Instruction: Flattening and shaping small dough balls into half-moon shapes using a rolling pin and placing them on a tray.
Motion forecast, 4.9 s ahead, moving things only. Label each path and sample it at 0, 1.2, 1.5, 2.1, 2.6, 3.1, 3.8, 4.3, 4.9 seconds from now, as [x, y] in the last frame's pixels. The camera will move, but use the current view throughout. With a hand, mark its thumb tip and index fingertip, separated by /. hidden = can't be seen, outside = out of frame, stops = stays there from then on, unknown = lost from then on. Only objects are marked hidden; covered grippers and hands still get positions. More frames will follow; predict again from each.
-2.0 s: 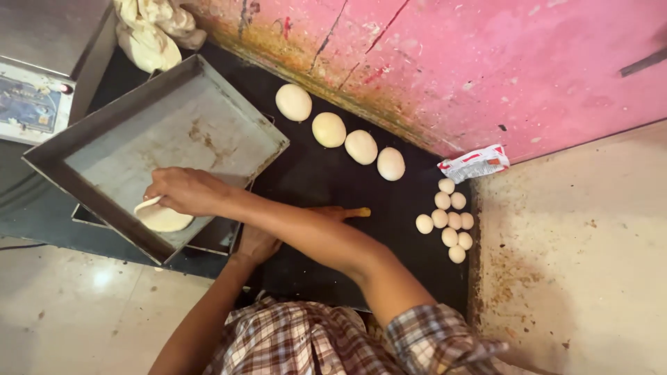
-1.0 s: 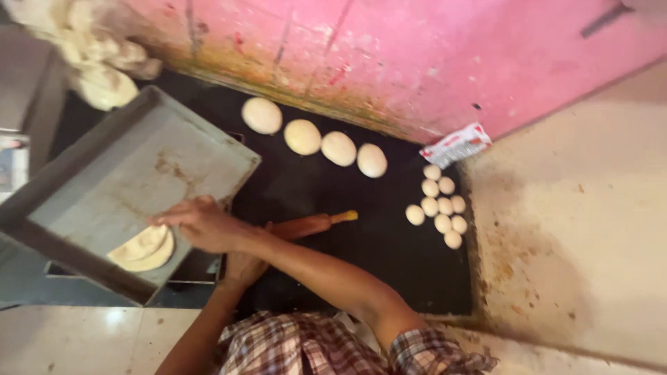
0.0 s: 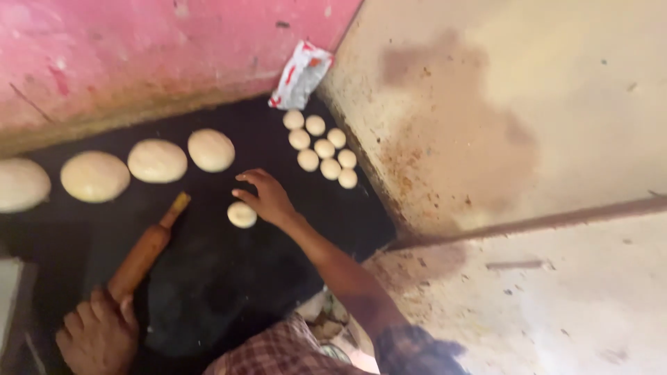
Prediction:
wooden rolling pin: [131, 271] [131, 277] [131, 262] [125, 257] [125, 264] [127, 267] [124, 263] [125, 264] [201, 227]
small dough piece: [242, 215] [241, 212] [241, 212] [224, 216] [228, 219] [218, 221] [218, 221] [220, 220] [213, 169]
left hand: [127, 299]/[99, 301] [119, 311]/[95, 305] [121, 298]/[95, 297] [116, 294]/[88, 290] [113, 295]/[85, 288] [114, 299]/[85, 292] [114, 293]/[85, 289] [115, 289]/[80, 275] [209, 230]/[192, 214]
right hand: [234, 194]/[238, 178] [211, 222]/[219, 216] [215, 186]/[224, 165] [216, 218]/[221, 212] [222, 226]/[230, 212] [212, 187]/[213, 168] [189, 199]/[194, 150] [207, 272]/[215, 219] [244, 184]/[249, 188]

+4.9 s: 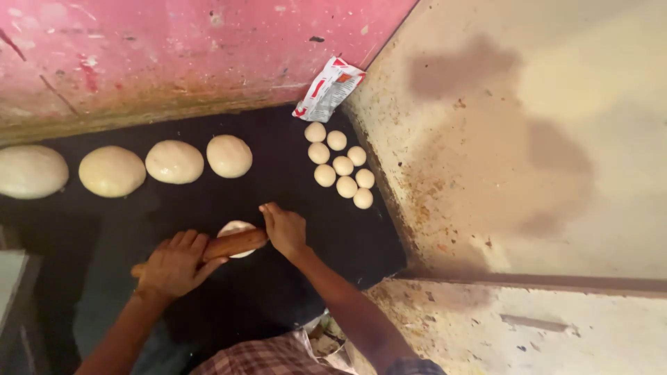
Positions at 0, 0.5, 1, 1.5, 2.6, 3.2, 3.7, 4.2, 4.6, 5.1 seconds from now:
wooden rolling pin: [214, 250] [223, 266] [228, 237] [226, 284] [219, 252] [217, 277] [214, 230] [185, 255] [152, 264] [146, 266]
left hand: [221, 255]/[205, 235] [229, 278]/[208, 258] [231, 223]/[210, 219] [225, 299]/[212, 271] [218, 256]/[194, 253] [217, 291]/[206, 264] [201, 221]/[191, 212] [172, 279]/[145, 269] [152, 292]/[121, 291] [163, 316]/[153, 288]
right hand: [262, 207]/[266, 211] [275, 238]/[278, 243] [277, 199]/[280, 206] [279, 261]/[282, 268] [267, 210]/[271, 217] [272, 254]/[275, 258] [257, 188]/[262, 196] [292, 244]/[294, 233] [283, 240]/[283, 233] [293, 262]/[294, 249]

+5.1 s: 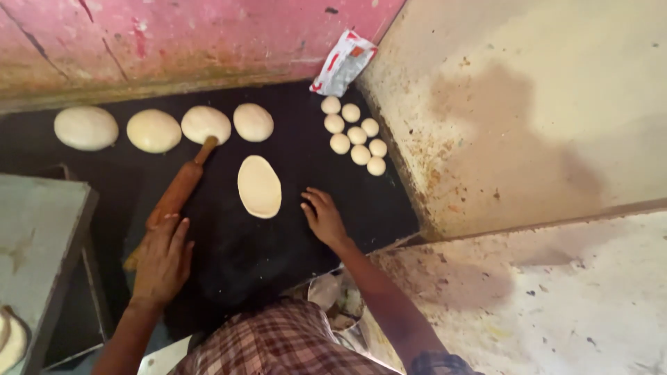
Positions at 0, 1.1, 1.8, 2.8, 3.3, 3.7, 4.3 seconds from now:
small dough piece: [260, 186] [255, 191] [194, 206] outside outside outside hidden
left hand: [188, 244]/[179, 218] [181, 252]/[162, 225] [174, 257]/[144, 233] [182, 256]/[162, 238] [184, 258]/[168, 243] [174, 268]/[154, 243] [183, 231]/[151, 206]
right hand: [303, 207]/[304, 196] [262, 176]/[266, 160] [190, 202]/[194, 200] outside outside outside [321, 187]/[316, 188]

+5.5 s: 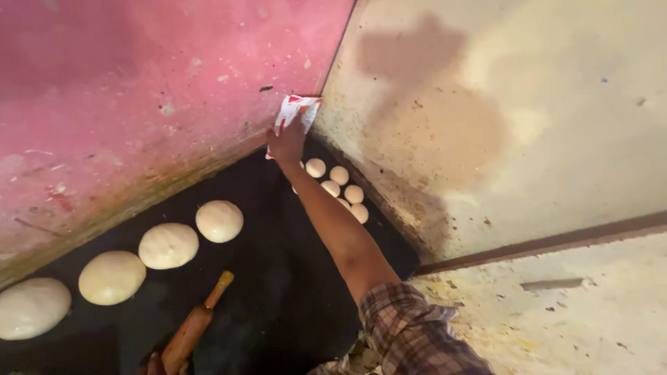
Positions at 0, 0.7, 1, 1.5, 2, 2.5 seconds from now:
red and white plastic packet: [295, 120] [293, 136] [271, 182] [264, 188] [258, 198] [257, 198]
right hand: [269, 127]/[301, 109] [304, 136]/[301, 130] [283, 159]/[282, 152] [268, 170]/[264, 162] [262, 184]/[252, 171] [260, 184]/[250, 172]

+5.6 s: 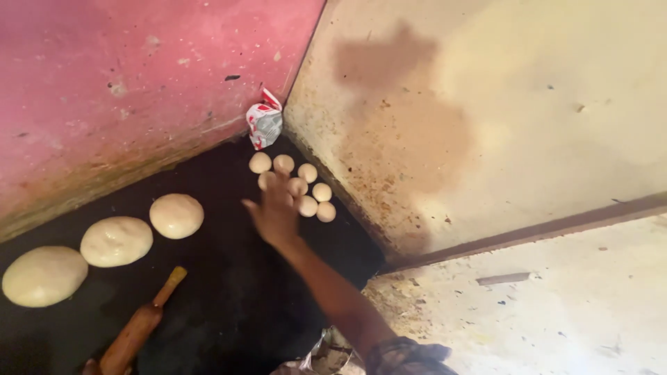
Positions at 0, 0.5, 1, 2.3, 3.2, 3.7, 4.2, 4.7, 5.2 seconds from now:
wooden rolling pin: hidden [142, 333] [129, 335] [111, 340] [112, 343] [117, 339] [118, 340] [119, 339] [126, 338]
small dough piece: hidden [275, 205] [201, 299] [206, 280] [226, 289] [225, 276] [211, 289] [240, 286] [231, 278]
right hand: [238, 209]/[256, 178] [278, 210]/[269, 202] [194, 308]/[197, 281] [195, 276]/[198, 266] [213, 260]/[210, 243] [206, 279]/[212, 267] [168, 267]/[191, 203] [242, 264]/[234, 245] [220, 285]/[219, 274]

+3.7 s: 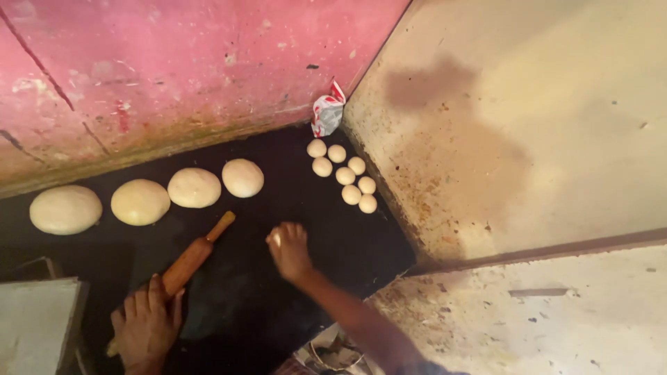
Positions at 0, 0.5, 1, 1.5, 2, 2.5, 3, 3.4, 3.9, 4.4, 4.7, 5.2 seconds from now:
wooden rolling pin: [181, 272] [180, 273] [181, 273] [184, 274] [179, 276] [179, 277] [178, 274] [184, 275] [201, 261] [254, 239] [249, 246] [253, 235]
small dough piece: [279, 240] [274, 245] [295, 249] [283, 243] [265, 248] [246, 252] [277, 253] [268, 253] [273, 250] [272, 231] stops
left hand: [179, 291]/[152, 277] [177, 294]/[150, 278] [179, 292]/[152, 280] [181, 293]/[155, 282] [177, 293]/[152, 280] [180, 295]/[154, 282] [176, 295]/[154, 284] [180, 295]/[161, 278] [204, 275]/[181, 256] [257, 232]/[239, 225] [254, 241]/[232, 234] [254, 242]/[239, 230]
right hand: [261, 239]/[267, 230] [244, 216]/[271, 166] [299, 231]/[291, 214] [271, 248]/[271, 238] [244, 223]/[255, 189] [241, 257]/[237, 243] [252, 214]/[258, 170] [269, 254]/[267, 215] [256, 271]/[260, 246] [286, 195]/[288, 196] [291, 203]/[292, 200] [291, 201]/[292, 202]

